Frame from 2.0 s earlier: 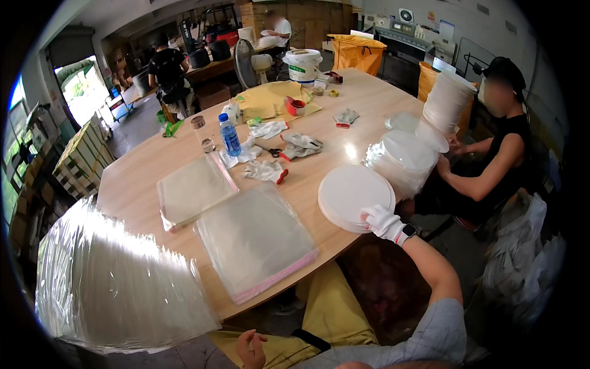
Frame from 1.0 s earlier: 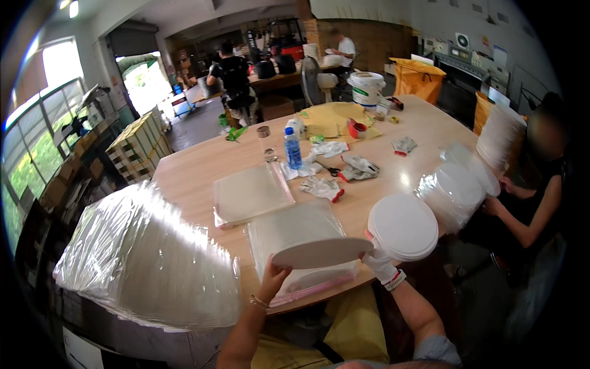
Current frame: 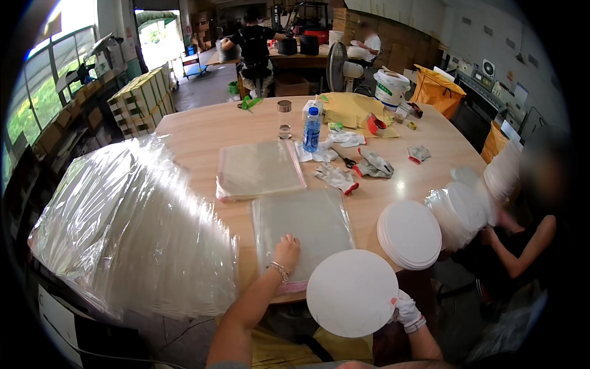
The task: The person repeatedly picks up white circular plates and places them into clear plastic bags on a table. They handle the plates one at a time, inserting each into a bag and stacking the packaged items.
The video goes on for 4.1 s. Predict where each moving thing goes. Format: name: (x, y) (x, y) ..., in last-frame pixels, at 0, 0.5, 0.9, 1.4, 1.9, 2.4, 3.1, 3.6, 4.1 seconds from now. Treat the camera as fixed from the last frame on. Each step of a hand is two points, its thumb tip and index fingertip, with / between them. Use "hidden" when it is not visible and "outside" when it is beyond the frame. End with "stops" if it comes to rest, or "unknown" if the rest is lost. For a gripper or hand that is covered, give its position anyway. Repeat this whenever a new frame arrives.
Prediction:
white circular plate: (352, 292) (335, 276) (327, 269) (330, 271) (324, 245) stops
clear plastic bag: (302, 235) (309, 236) (307, 246) (320, 262) (320, 249) (318, 254) (315, 258) (311, 254) (309, 248)
left hand: (294, 249)/(294, 245) (273, 255)/(268, 250) (292, 266)/(292, 259) (327, 308)/(328, 302) (323, 304)/(326, 301) (283, 304)/(290, 307) (279, 312)/(290, 314) (273, 311)/(286, 313) (357, 308)/(359, 304)
right hand: (392, 298)/(385, 291) (364, 294)/(360, 290) (349, 294)/(347, 290) (342, 304)/(341, 298) (336, 287)/(328, 280) (370, 273)/(369, 274) (314, 318)/(313, 314) (392, 310)/(394, 310) (387, 295)/(385, 294)

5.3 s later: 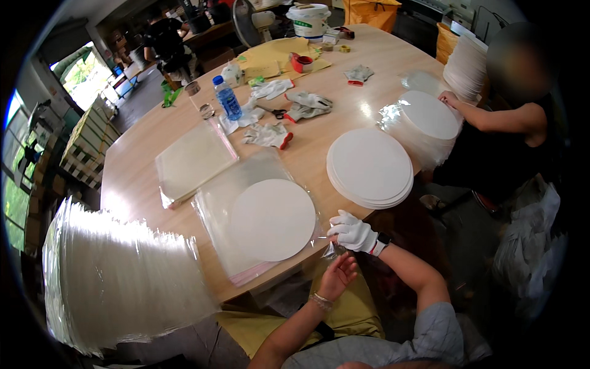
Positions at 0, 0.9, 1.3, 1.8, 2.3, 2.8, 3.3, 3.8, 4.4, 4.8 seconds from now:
white circular plate: (272, 220) (276, 226) (275, 227) (275, 228) (276, 227) (276, 228) (275, 226) (274, 227) (276, 226) (293, 234)
clear plastic bag: (265, 223) (269, 221) (268, 221) (268, 221) (267, 221) (268, 221) (265, 219) (267, 220) (270, 220) (290, 227)
left hand: (335, 258)/(347, 254) (256, 283)/(257, 282) (245, 277)/(248, 279) (243, 268)/(244, 275) (282, 271)/(271, 253) (284, 273)/(272, 254) (283, 271)/(270, 252) (273, 277)/(266, 267) (276, 276)/(283, 275) (284, 277)/(289, 275)
right hand: (338, 240)/(333, 237) (343, 233)/(345, 231) (341, 227)/(344, 229) (331, 222)/(338, 224) (331, 221)/(337, 219) (326, 235)/(332, 218) (325, 233)/(330, 216) (339, 232)/(341, 240) (335, 233)/(336, 236) (352, 247)/(353, 250)

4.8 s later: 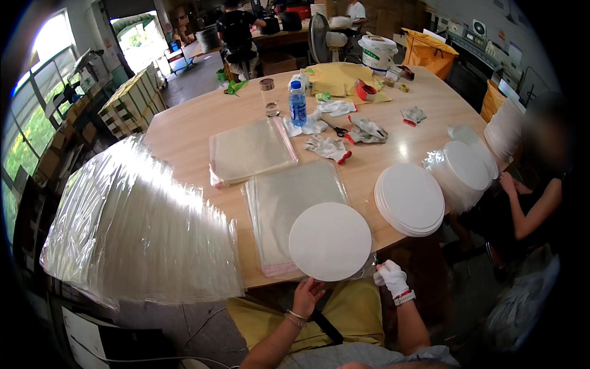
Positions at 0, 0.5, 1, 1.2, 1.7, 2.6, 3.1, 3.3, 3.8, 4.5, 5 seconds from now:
white circular plate: (330, 242) (326, 248) (75, 166) (84, 207) (86, 204) stops
clear plastic bag: (327, 235) (314, 237) (63, 168) (85, 206) stops
white circular plate: (412, 196) (412, 196) (412, 196) (412, 196) (412, 196) (417, 190) (360, 224) (325, 208) (330, 210) (336, 253) (328, 238)
clear plastic bag: hidden hidden (304, 221) (304, 221) (304, 221) (304, 221) (304, 221) (304, 221) (304, 221) (293, 216) (297, 224)
left hand: (310, 279)/(315, 278) (308, 280)/(306, 278) (52, 266)/(40, 251) (59, 248)/(43, 249) (71, 241)/(75, 219) (327, 282)/(330, 274) (330, 245)/(330, 234) (296, 231)/(295, 219) (284, 231)/(278, 215) (282, 233)/(278, 226) (312, 249)/(311, 242)
right hand: (378, 266)/(378, 269) (365, 267)/(372, 249) (159, 189)/(148, 171) (94, 193)/(104, 209) (183, 217)/(172, 213) (417, 220)/(418, 218) (397, 235)/(410, 219) (367, 218)/(368, 202) (377, 224)/(376, 220) (369, 271)/(364, 267) (358, 263)/(355, 259)

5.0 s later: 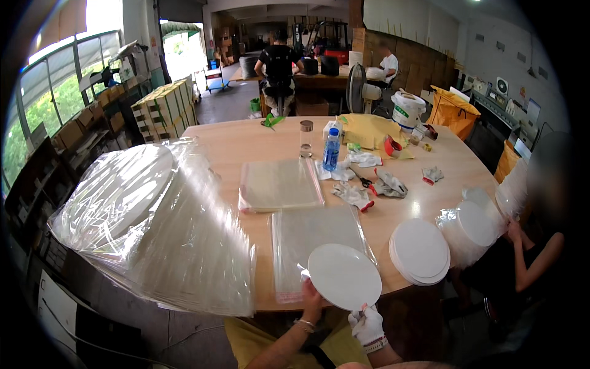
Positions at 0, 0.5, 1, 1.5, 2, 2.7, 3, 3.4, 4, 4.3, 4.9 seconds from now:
white circular plate: (344, 277) (339, 274) (337, 261) (335, 262) (335, 262) (335, 262) (335, 262) (335, 262) (335, 262) (334, 265) (332, 271)
clear plastic bag: (327, 256) (338, 271) (335, 267) (335, 267) (329, 270) (335, 268) (330, 268) (329, 269) (332, 264) (331, 262) (327, 261)
left hand: (326, 285)/(326, 278) (338, 318)/(342, 315) (330, 319)/(331, 315) (298, 323)/(309, 326) (284, 322)/(298, 325) (298, 330)/(305, 332) (362, 316)/(366, 313) (361, 314)/(366, 312) (284, 322)/(283, 308) (293, 314)/(295, 311) (284, 298)/(284, 303)
right hand: (367, 303)/(365, 299) (352, 306)/(348, 301) (352, 302)/(345, 298) (327, 320)/(328, 316) (428, 297)/(427, 300) (375, 308)/(378, 306) (373, 309)/(376, 306) (375, 311)/(378, 307) (383, 297)/(386, 296) (385, 295)/(388, 293) (379, 283)/(381, 283)

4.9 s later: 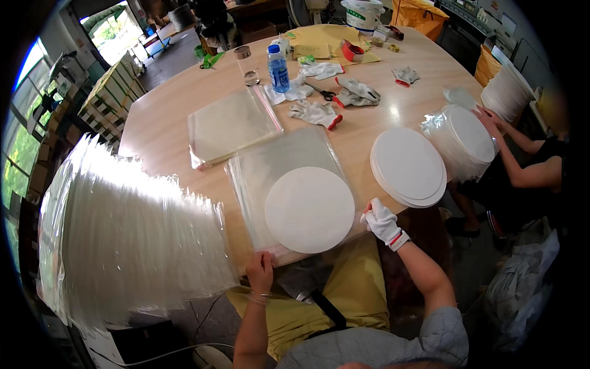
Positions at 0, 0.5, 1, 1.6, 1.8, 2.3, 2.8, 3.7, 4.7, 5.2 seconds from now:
white circular plate: (309, 209) (309, 210) (307, 211) (302, 204) (289, 185) (22, 191) (69, 213) (62, 219) stops
clear plastic bag: (299, 201) (298, 202) (297, 202) (296, 195) (287, 184) (19, 199) (70, 212) (62, 220) stops
white circular plate: (408, 162) (408, 162) (408, 162) (408, 162) (408, 162) (408, 162) (408, 162) (412, 159) (308, 183) (381, 213)
left hand: (267, 253)/(270, 258) (266, 250)/(263, 254) (302, 258)/(291, 242) (294, 235)/(297, 234) (285, 221)/(288, 218) unknown
right hand: (368, 212)/(370, 210) (361, 210)/(366, 209) (350, 229)/(349, 219) (358, 203)/(355, 194) (349, 195)/(345, 182) (59, 193)/(59, 181) (104, 205)/(109, 219) (414, 194)/(413, 193) (357, 187)/(355, 178) (422, 233)/(418, 215)

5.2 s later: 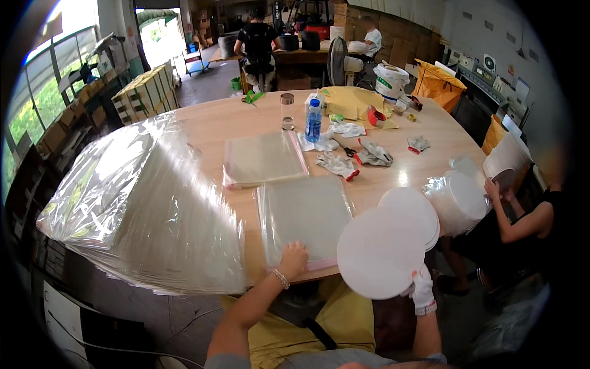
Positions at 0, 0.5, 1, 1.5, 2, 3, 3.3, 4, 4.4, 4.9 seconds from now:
white circular plate: (380, 253) (345, 294) (342, 256) (337, 257) (329, 229) (329, 231) (329, 231) (325, 233) (324, 242) (322, 245)
clear plastic bag: (302, 221) (314, 220) (316, 229) (328, 245) (325, 230) (326, 235) (327, 235) (334, 224) (330, 228) (325, 230)
left hand: (304, 257)/(303, 253) (309, 256)/(308, 253) (300, 252)/(301, 250) (337, 290)/(336, 283) (326, 287)/(328, 283) (291, 291)/(298, 293) (287, 290)/(297, 296) (291, 286)/(294, 282) (280, 277)/(278, 283) (284, 268)/(279, 275)
right hand: (414, 271)/(412, 257) (386, 297)/(377, 293) (367, 282)/(365, 278) (354, 285)/(352, 279) (343, 267)/(335, 265) (314, 299)/(314, 296) (446, 307)/(451, 305) (374, 266)/(373, 264) (374, 261)/(375, 263) (365, 255)/(371, 259)

